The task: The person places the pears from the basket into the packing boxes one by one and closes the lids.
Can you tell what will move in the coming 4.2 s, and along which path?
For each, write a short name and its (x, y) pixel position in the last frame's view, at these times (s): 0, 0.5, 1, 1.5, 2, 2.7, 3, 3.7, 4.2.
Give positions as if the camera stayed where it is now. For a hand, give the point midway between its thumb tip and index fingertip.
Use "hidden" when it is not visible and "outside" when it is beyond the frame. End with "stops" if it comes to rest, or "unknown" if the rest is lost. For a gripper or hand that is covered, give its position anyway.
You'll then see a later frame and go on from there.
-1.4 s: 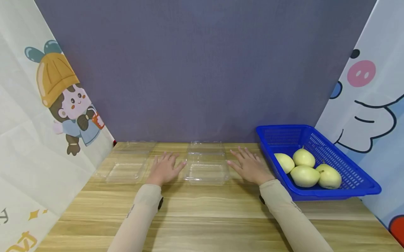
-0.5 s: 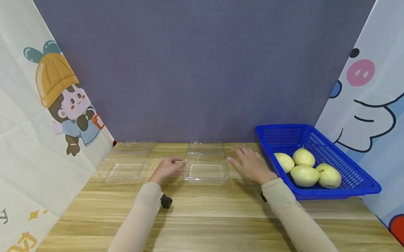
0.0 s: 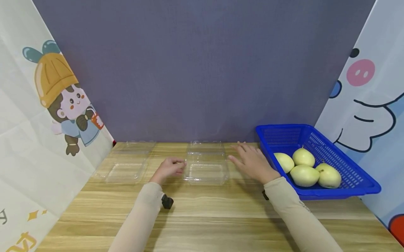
right hand: (232, 153) (236, 147) (245, 138) (258, 136) (270, 140) (281, 156) (281, 160) (281, 164) (279, 163)

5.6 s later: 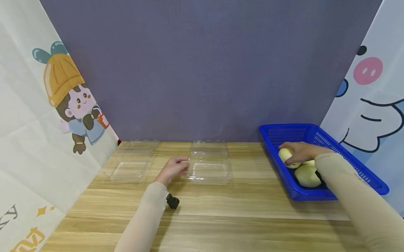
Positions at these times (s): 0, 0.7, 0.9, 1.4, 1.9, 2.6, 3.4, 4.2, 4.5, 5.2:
pale yellow pear: (288, 157) (287, 144) (286, 143) (275, 142) (261, 145) (244, 150) (226, 158) (212, 165) (207, 166) (202, 167)
right hand: (286, 158) (284, 143) (283, 142) (272, 142) (258, 146) (241, 151) (224, 159) (209, 165) (203, 166) (198, 166)

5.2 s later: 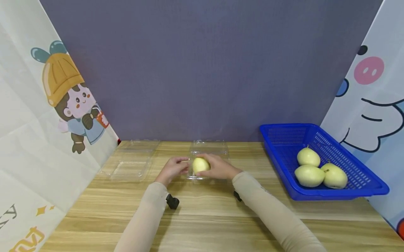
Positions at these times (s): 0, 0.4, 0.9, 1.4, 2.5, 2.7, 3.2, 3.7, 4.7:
right hand: (197, 166) (195, 166) (195, 166) (195, 166) (200, 160) (202, 158) (209, 154) (219, 148) (255, 141)

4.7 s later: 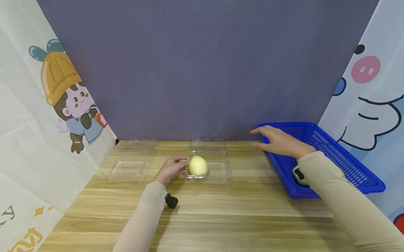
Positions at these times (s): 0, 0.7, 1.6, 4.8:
pale yellow pear: (301, 179) (301, 179) (301, 179) (307, 167)
right hand: (254, 140) (274, 142) (293, 150) (299, 166)

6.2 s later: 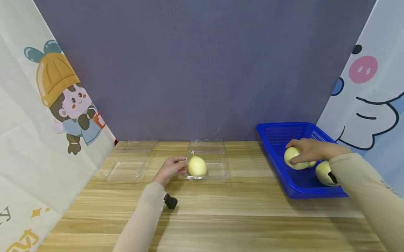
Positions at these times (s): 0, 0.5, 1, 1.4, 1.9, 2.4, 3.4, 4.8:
pale yellow pear: (296, 158) (290, 152) (280, 149) (266, 151) (251, 152) (239, 153) (221, 161) (216, 168)
right hand: (292, 157) (286, 151) (275, 149) (263, 151) (248, 153) (237, 154) (219, 162) (213, 170)

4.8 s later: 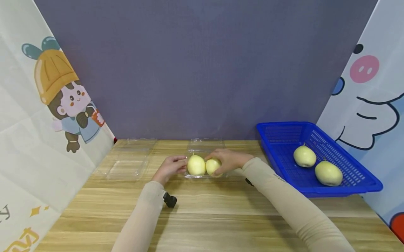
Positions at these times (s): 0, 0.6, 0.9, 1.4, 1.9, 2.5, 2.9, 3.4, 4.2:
right hand: (211, 169) (211, 168) (210, 168) (212, 161) (219, 151) (227, 149) stops

